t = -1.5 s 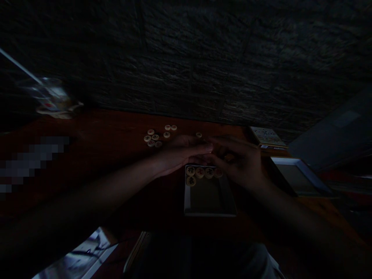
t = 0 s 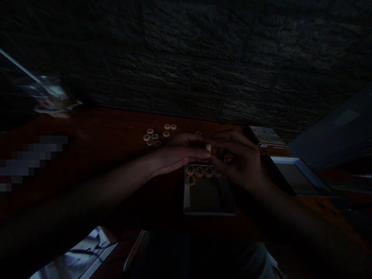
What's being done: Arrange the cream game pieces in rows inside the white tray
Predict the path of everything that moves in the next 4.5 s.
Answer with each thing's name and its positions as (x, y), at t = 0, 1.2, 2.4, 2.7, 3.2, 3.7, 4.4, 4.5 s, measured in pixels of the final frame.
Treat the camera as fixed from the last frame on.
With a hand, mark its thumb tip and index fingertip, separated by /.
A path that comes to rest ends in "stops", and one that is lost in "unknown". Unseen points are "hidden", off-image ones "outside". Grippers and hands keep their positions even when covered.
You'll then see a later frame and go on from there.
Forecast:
left hand: (213, 154)/(214, 147) (214, 150)/(216, 143) (211, 152)/(215, 142) (211, 145)/(213, 138) (212, 151)/(213, 138) (213, 151)/(216, 139) (215, 156)/(217, 144) (216, 157)/(218, 144)
right hand: (209, 155)/(205, 142) (209, 154)/(206, 139) (207, 145)/(207, 150) (204, 149)/(206, 147) (208, 147)/(207, 146) (207, 149)/(208, 147) (206, 150)/(209, 152) (205, 150)/(209, 152)

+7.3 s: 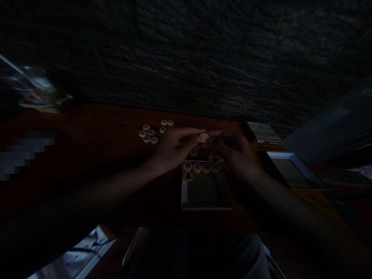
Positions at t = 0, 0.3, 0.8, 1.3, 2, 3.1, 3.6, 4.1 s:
round cream game piece with dark character: (203, 138) (204, 137) (205, 139) (204, 138) (210, 138) (206, 141) (192, 172) (188, 177)
left hand: (205, 137)/(208, 132) (207, 136)/(202, 132) (210, 138)/(206, 138) (206, 135)/(208, 134) (213, 150)/(209, 132) (209, 141)/(205, 138) (194, 127)/(197, 133) (197, 129)/(198, 135)
right hand: (206, 140)/(205, 138) (205, 145)/(204, 132) (204, 149)/(204, 135) (205, 148)/(203, 131) (215, 136)/(210, 144) (204, 149)/(205, 140) (197, 179)/(192, 171) (192, 181)/(188, 177)

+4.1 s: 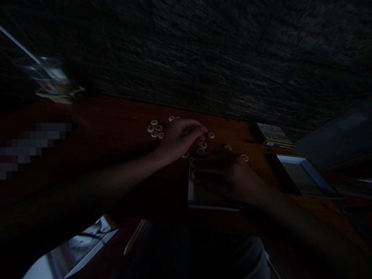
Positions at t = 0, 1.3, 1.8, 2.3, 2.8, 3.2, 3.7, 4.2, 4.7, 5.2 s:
left hand: (207, 127)/(207, 134) (181, 107)/(173, 120) (183, 111)/(173, 122) (183, 113)/(175, 123) (183, 113)/(176, 124) (183, 113)/(175, 124) (183, 113)/(176, 124) (184, 114)/(176, 125) (184, 115)/(175, 125) (187, 117)/(175, 126)
right hand: (198, 179)/(194, 175) (233, 128)/(230, 130) (234, 132)/(228, 132) (232, 132)/(226, 133) (231, 133)/(225, 134) (231, 133)/(225, 135) (230, 134)/(225, 137) stops

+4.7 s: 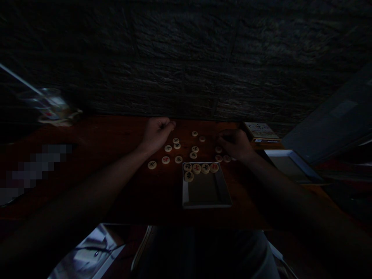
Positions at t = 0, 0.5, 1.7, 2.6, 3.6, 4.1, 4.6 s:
left hand: (174, 124)/(167, 134) (177, 125)/(167, 135) (182, 134)/(185, 130) (175, 125)/(174, 119) (176, 136)/(181, 138) (161, 122)/(166, 121) (164, 125)/(167, 126)
right hand: (217, 138)/(213, 141) (218, 139)/(214, 141) (218, 139)/(215, 143) (218, 138)/(215, 141) (205, 152)/(193, 152) (218, 135)/(210, 137) unknown

